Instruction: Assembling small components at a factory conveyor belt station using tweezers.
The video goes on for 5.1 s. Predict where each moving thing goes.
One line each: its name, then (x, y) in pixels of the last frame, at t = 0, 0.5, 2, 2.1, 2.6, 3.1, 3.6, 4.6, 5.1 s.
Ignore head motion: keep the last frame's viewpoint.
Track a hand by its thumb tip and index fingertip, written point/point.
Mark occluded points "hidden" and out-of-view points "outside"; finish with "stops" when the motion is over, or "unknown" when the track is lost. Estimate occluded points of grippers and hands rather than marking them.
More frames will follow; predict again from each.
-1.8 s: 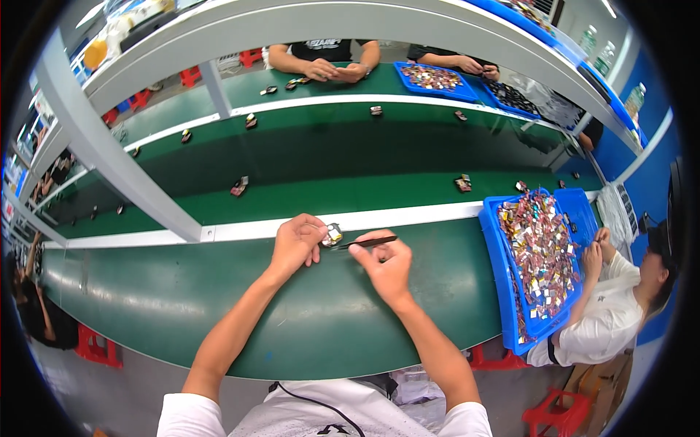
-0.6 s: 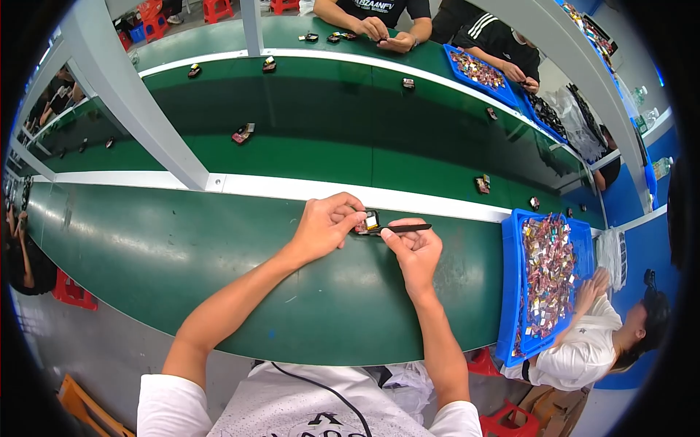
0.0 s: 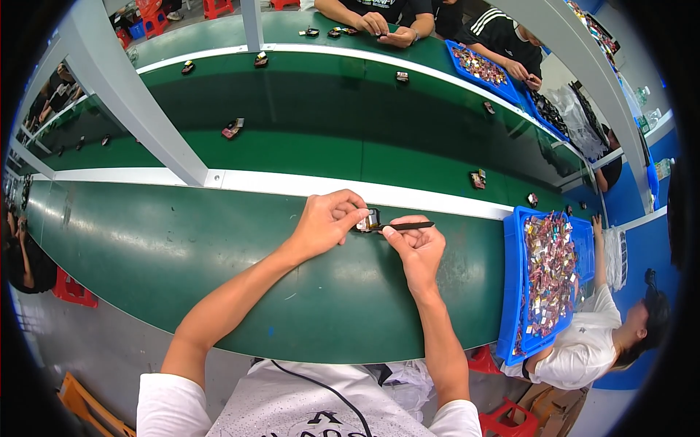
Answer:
black tweezers: (405, 226) (404, 227) (397, 234) (397, 234) (400, 232) (393, 241) (391, 243) (386, 243) (384, 238)
right hand: (388, 229)/(394, 222) (385, 230)/(391, 224) (383, 232)/(389, 229) (383, 233)/(389, 230) (384, 231)/(390, 227) (377, 235)/(383, 233) stops

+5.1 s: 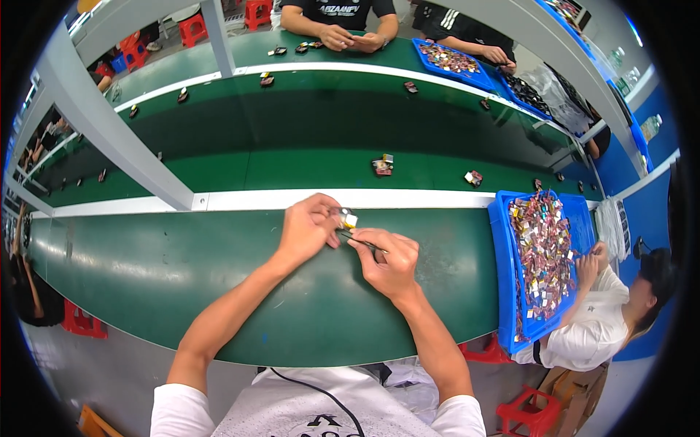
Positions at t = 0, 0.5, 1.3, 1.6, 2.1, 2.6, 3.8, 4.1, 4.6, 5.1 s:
black tweezers: (364, 243) (371, 234) (371, 231) (384, 223) (386, 223) (384, 224) (389, 220) stops
small black casing with circuit board and battery: (345, 221) (285, 141) (263, 150) stops
small black casing with circuit board and battery: (383, 166) (383, 166) (371, 175) (350, 204) (346, 210) (349, 219) stops
left hand: (336, 216)/(337, 208) (285, 136)/(277, 133) (349, 169)/(342, 174) (335, 197)/(331, 197) (339, 204)/(340, 201) (345, 209)/(349, 204) (345, 211)/(355, 206) (347, 209)/(357, 210) (350, 213)/(359, 208) (351, 213)/(357, 209)
right hand: (358, 239)/(359, 238) (363, 232)/(368, 229) (361, 231)/(368, 225) (368, 225)/(374, 221) (370, 226)/(376, 220) stops

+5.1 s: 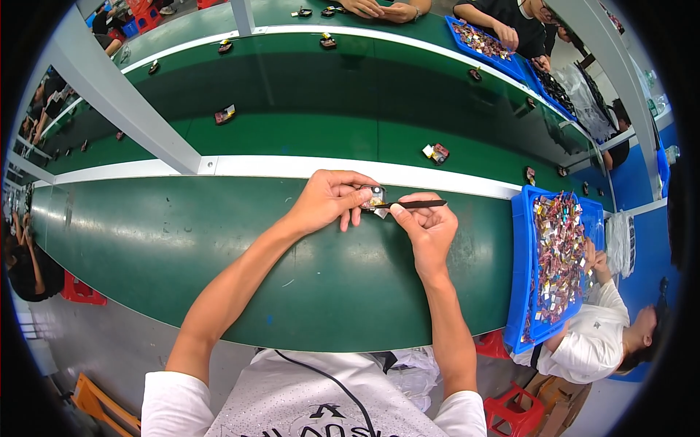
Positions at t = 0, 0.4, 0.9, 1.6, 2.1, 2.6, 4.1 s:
black tweezers: (413, 204) (415, 205) (412, 212) (408, 213) (401, 214) (396, 218) (404, 207)
small black casing with circuit board and battery: (374, 200) (376, 201) (367, 197) (360, 194) (363, 201) (361, 199) (340, 148)
left hand: (371, 192)/(377, 188) (371, 191)/(377, 190) (370, 189)/(376, 187) (369, 188)/(375, 184) (368, 194)/(377, 192) (367, 194)/(375, 191) (323, 141)/(325, 142)
right hand: (395, 206)/(403, 200) (396, 207)/(404, 200) (393, 209)/(401, 206) (390, 211)/(398, 208) (386, 214)/(392, 207) (383, 215)/(388, 211) (391, 205)/(398, 201)

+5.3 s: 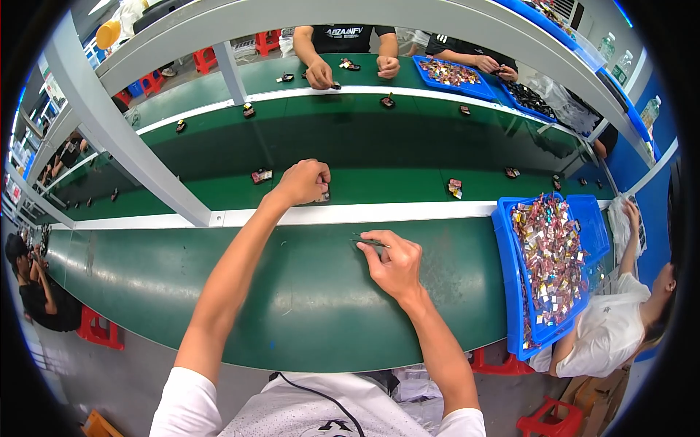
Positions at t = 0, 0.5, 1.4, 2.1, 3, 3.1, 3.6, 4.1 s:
black tweezers: (371, 243) (370, 243) (394, 231) (386, 238) (388, 237) (389, 238) (382, 246) (382, 246)
small black casing with circuit board and battery: (322, 192) (308, 196) (326, 225) (323, 226) (327, 229) stops
left hand: (323, 187)/(326, 182) (311, 186)/(313, 182) (341, 223)/(341, 223) (346, 229)/(347, 227) (348, 231)/(353, 230) (348, 230)/(355, 230) stops
right hand: (366, 243)/(369, 239) (366, 243)/(369, 239) (381, 234)/(388, 227) (372, 241)/(378, 234) (373, 242)/(378, 234) (373, 241)/(379, 234) (367, 246)/(372, 245) (366, 247)/(371, 244)

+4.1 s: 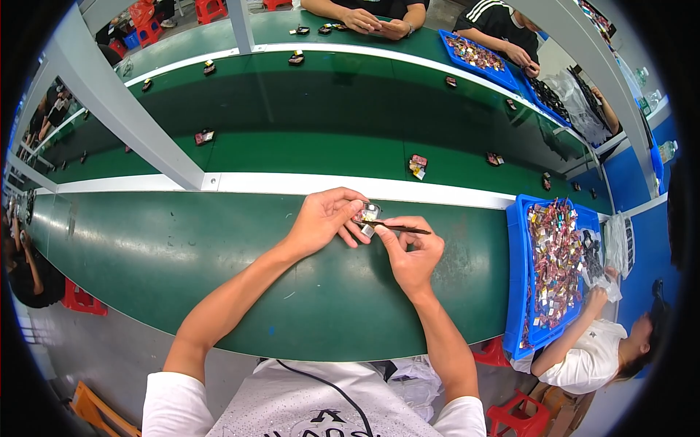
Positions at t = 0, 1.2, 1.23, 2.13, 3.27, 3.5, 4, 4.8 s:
black tweezers: (398, 228) (394, 234) (395, 235) (395, 231) (384, 241) (396, 228) (391, 225) (385, 221)
small black casing with circuit board and battery: (367, 216) (368, 218) (368, 218) (369, 213) (369, 219) (368, 210) (296, 111) (258, 136)
small black casing with circuit board and battery: (417, 166) (417, 166) (417, 166) (417, 166) (417, 166) (417, 166) (417, 166) (370, 171)
left hand: (359, 202)/(368, 202) (363, 210)/(369, 206) (364, 212)/(369, 206) (363, 211)/(367, 199) (363, 208)/(364, 203) (354, 188)/(356, 185) (294, 124)/(292, 116) (321, 149)/(323, 142)

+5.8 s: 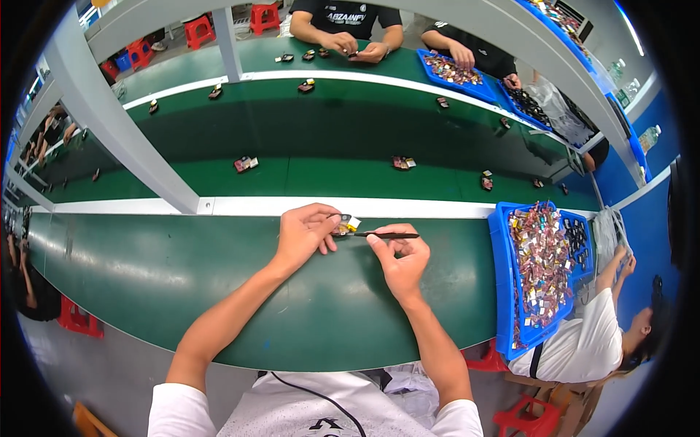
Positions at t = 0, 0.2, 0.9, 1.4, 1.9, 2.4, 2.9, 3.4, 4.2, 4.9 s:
black tweezers: (385, 235) (380, 238) (386, 233) (388, 232) (389, 232) (384, 239) (384, 239) (383, 239) (377, 242) (375, 245)
left hand: (337, 218)/(339, 215) (340, 222)/(343, 218) (343, 222)/(347, 217) (345, 226)/(350, 218) (348, 224)/(351, 220) (347, 222)/(352, 220) (345, 220)/(352, 219) (344, 220)/(350, 219) (346, 220)/(351, 219) (352, 227)/(355, 221)

